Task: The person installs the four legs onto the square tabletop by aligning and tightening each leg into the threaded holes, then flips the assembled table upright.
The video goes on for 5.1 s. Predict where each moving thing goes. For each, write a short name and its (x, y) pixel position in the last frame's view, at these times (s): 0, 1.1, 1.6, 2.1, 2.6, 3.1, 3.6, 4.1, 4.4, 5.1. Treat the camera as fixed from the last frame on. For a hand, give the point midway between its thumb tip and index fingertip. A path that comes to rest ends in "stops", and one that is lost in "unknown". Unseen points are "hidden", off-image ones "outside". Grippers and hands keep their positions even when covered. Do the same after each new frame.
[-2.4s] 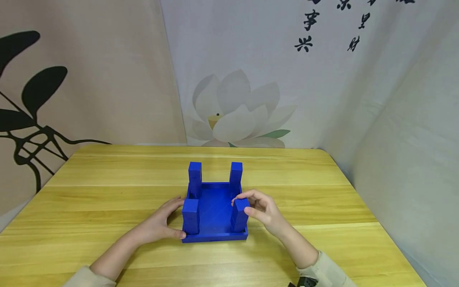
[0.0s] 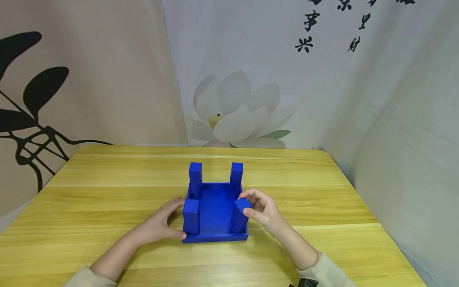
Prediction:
right hand: (237, 203) (237, 200) (236, 201) (235, 202) (235, 202) (235, 201) (241, 202) (247, 204) (244, 210) (240, 219)

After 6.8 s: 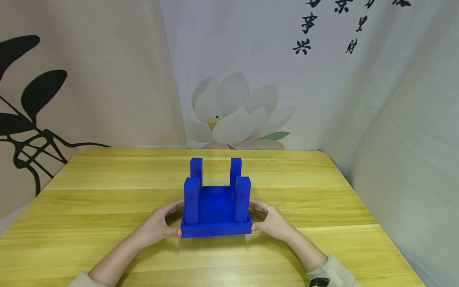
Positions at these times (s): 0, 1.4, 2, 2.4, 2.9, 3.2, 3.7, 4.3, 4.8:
blue square tabletop with attached legs: (217, 213) (219, 208) (219, 204) (219, 204) (220, 205) (220, 205) (220, 203) (219, 202) (221, 191)
blue table leg: (242, 199) (243, 175) (241, 168) (240, 168) (241, 168) (241, 168) (244, 162) (241, 156) (241, 189)
left hand: (182, 215) (179, 202) (182, 201) (184, 202) (188, 205) (188, 204) (184, 199) (179, 192) (180, 176)
right hand: (244, 212) (249, 199) (246, 199) (243, 200) (242, 202) (243, 202) (246, 197) (251, 190) (253, 177)

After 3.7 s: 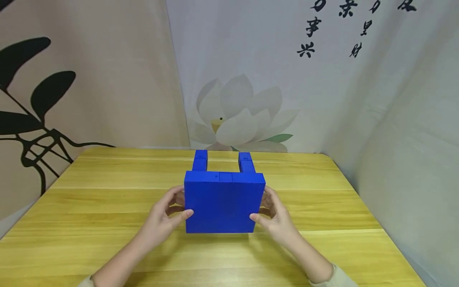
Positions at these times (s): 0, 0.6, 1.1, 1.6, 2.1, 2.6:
blue square tabletop with attached legs: (223, 204) (222, 203) (224, 192) (226, 185) (227, 188) (226, 192)
blue table leg: (247, 164) (244, 158) (244, 191) (244, 226) (249, 233) (246, 235)
left hand: (187, 200) (182, 193) (184, 177) (188, 169) (191, 174) (191, 180)
right hand: (249, 199) (254, 192) (256, 179) (255, 172) (254, 176) (250, 182)

